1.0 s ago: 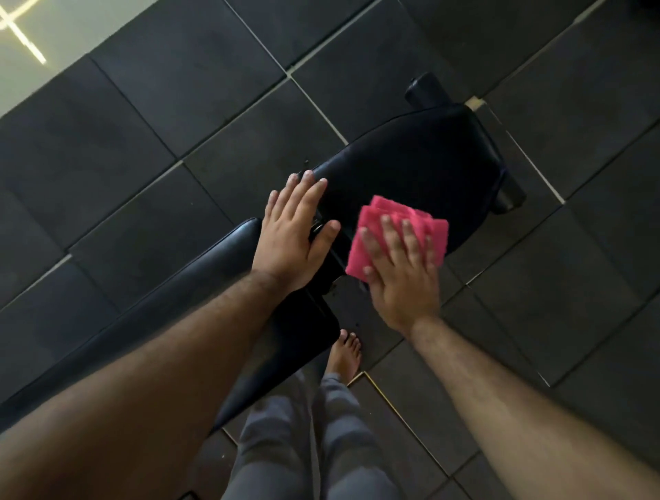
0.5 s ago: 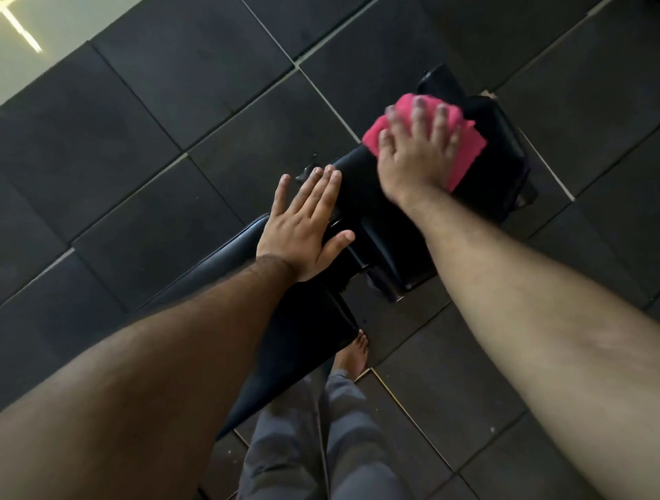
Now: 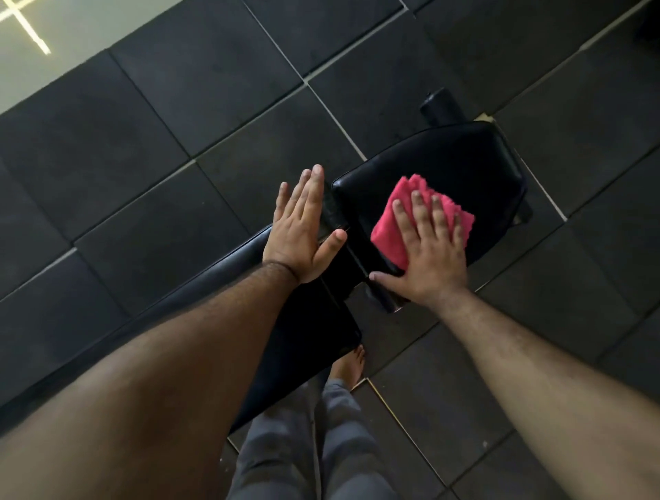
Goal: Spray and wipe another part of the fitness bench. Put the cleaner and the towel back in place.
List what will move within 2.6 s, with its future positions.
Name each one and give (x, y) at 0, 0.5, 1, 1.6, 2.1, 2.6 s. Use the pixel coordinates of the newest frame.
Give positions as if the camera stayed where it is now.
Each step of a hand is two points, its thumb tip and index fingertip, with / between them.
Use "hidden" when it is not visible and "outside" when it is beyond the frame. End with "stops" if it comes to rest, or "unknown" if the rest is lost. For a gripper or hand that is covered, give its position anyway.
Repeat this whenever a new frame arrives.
pink cleaning cloth: (421, 222) (384, 227) (264, 289) (58, 470) outside outside
left hand: (345, 224)/(313, 171) (346, 216)/(320, 165) (196, 304)/(180, 272) outside outside outside
right hand: (374, 275)/(405, 202) (348, 252)/(338, 234) (259, 248)/(255, 266) (44, 460)/(54, 459) outside outside

